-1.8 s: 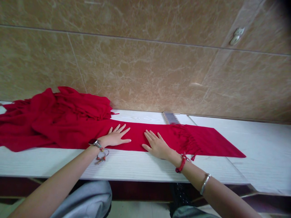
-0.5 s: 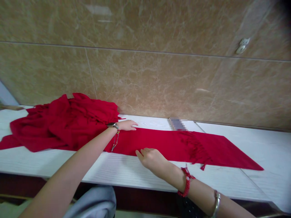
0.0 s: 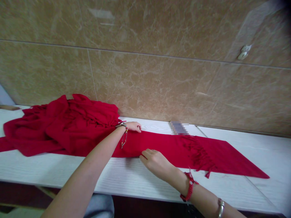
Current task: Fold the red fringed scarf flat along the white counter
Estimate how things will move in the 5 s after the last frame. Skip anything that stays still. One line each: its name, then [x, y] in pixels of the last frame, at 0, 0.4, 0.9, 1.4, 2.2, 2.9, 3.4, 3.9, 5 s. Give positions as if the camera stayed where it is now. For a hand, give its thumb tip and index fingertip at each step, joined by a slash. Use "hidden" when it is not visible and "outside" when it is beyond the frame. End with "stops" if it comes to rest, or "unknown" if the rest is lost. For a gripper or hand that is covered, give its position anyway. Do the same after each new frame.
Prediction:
red fringed scarf: [137, 144] [138, 145] [144, 143] [189, 129] [226, 149] [224, 157] [212, 139] [201, 147] [195, 140]
left hand: [140, 132]/[140, 132] [143, 133]/[144, 133] [147, 129]/[147, 129] [177, 109]/[177, 108] [222, 128]/[224, 129] [229, 137]/[226, 135] [233, 174]/[225, 155] [179, 174]/[181, 160] [181, 148]/[191, 143]
right hand: [144, 161]/[144, 163] [146, 158]/[145, 158] [152, 154]/[151, 157] [209, 134]/[205, 138] [261, 155]/[252, 154] [271, 169]/[258, 165] [268, 167]/[250, 158] [238, 172]/[228, 169] [214, 142]/[209, 136]

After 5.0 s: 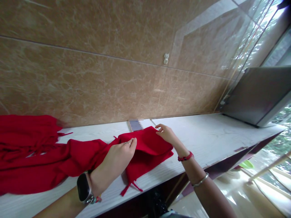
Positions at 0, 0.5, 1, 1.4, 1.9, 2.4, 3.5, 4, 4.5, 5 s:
red fringed scarf: [127, 139] [121, 143] [122, 138] [121, 144] [119, 148] [112, 144] [112, 140] [113, 142] [111, 141] [112, 145]
left hand: [124, 149]/[135, 141] [134, 161]/[140, 154] [133, 151]/[136, 149] [140, 152]/[141, 150] [136, 163]/[143, 155] unknown
right hand: [157, 132]/[155, 128] [162, 137]/[158, 132] [166, 155]/[159, 145] [173, 150]/[168, 148] [172, 151]/[164, 141] [159, 150]/[151, 146] [152, 148]/[147, 146] [147, 146]/[145, 147] [147, 146]/[148, 149] [153, 155]/[150, 158]

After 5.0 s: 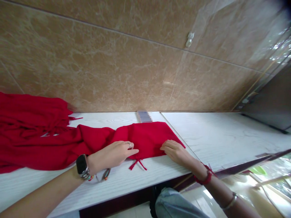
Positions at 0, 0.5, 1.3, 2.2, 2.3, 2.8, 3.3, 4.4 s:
right hand: [164, 150]/[160, 152] [168, 150]/[162, 152] [173, 148]/[170, 154] [175, 140]/[172, 139] [161, 135]/[157, 129] [157, 134]/[154, 126] [141, 137]/[138, 128] [165, 130]/[164, 123]

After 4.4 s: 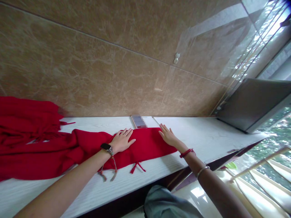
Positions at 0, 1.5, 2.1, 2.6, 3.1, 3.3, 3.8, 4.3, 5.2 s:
red fringed scarf: [127, 153] [105, 151] [94, 150] [98, 149] [110, 147] [112, 147] [117, 139] [116, 137] [116, 137]
left hand: [135, 140]/[133, 131] [108, 135]/[109, 129] [70, 149]/[76, 131] [29, 151]/[45, 137] [94, 154]/[102, 153] [92, 149]/[100, 151] [110, 154]/[126, 148] [114, 152]/[127, 145] [124, 154]/[127, 149]
right hand: [158, 133]/[157, 126] [132, 134]/[132, 125] [117, 139]/[115, 130] [123, 137]/[122, 129] [129, 158]/[123, 151] [139, 163]/[131, 153] [148, 157]/[141, 154] [143, 152]/[138, 146] [145, 148]/[141, 146]

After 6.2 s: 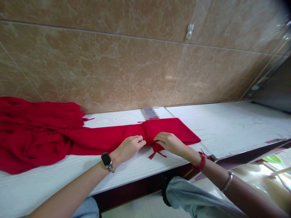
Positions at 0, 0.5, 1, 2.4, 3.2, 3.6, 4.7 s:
red fringed scarf: [128, 131] [129, 133] [128, 133] [124, 137] stops
left hand: [141, 145]/[143, 146] [141, 147]/[146, 148] [143, 148]/[145, 150] [143, 152]/[147, 153] [145, 163]/[151, 151] [146, 163]/[157, 151] [145, 164]/[157, 155]
right hand: [157, 141]/[154, 142] [165, 144]/[162, 145] [171, 144]/[167, 146] [143, 127]/[139, 128] [151, 128]/[145, 123] [153, 131]/[147, 126] [168, 127]/[165, 122]

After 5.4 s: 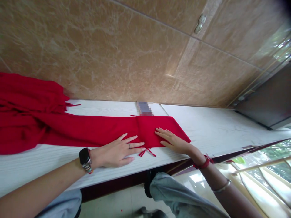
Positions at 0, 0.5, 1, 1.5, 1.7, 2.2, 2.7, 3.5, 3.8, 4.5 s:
left hand: [134, 159]/[147, 150] [129, 144]/[136, 142] [129, 140]/[136, 138] [131, 140]/[132, 139] [130, 137]/[131, 138] [131, 145]/[131, 146] [140, 149]/[151, 146] [141, 148]/[151, 151] [136, 147]/[153, 148] [150, 145]/[153, 133]
right hand: [161, 141]/[154, 133] [161, 145]/[154, 142] [162, 139]/[159, 140] [163, 138]/[162, 140] [165, 136]/[164, 139] [168, 140]/[166, 143] [167, 141]/[165, 145] [170, 147]/[169, 150] [169, 146]/[164, 144] [161, 141]/[154, 128]

